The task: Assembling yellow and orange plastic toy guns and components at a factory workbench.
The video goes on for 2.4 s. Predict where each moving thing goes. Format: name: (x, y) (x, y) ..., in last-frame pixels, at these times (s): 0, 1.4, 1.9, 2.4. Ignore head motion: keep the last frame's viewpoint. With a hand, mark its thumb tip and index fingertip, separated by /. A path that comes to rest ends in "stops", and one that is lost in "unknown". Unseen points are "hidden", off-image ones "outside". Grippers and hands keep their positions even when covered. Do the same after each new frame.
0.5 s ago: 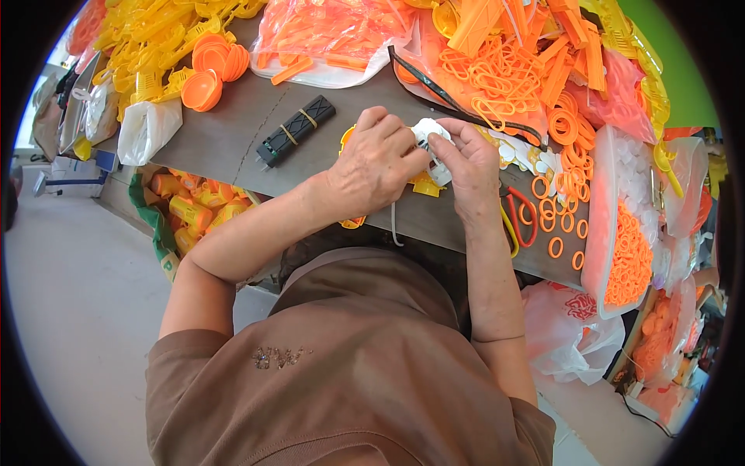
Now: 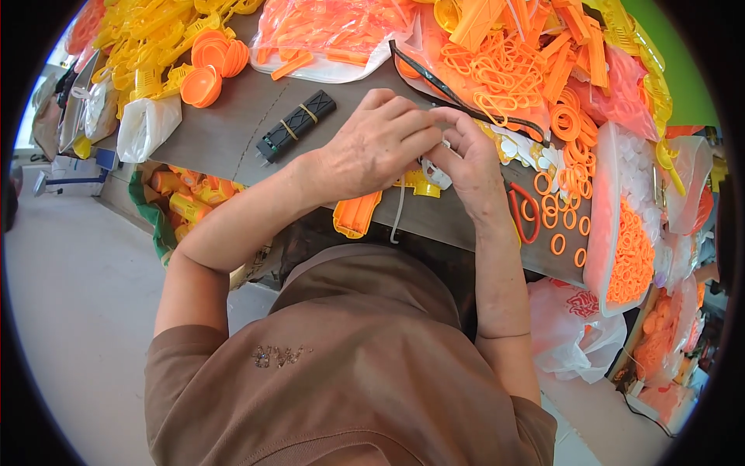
yellow and orange toy gun shell: (384, 186) (390, 140) (383, 132) (378, 133)
white cylindrical bubble nozzle mechanism: (433, 161) (397, 97) (402, 92) (404, 90)
left hand: (412, 158)/(431, 141) (386, 124)/(395, 81) (384, 118)/(399, 76) (382, 119)/(396, 74)
right hand: (425, 143)/(427, 119) (417, 151)/(435, 76) (407, 139)/(436, 72) (398, 140)/(433, 74)

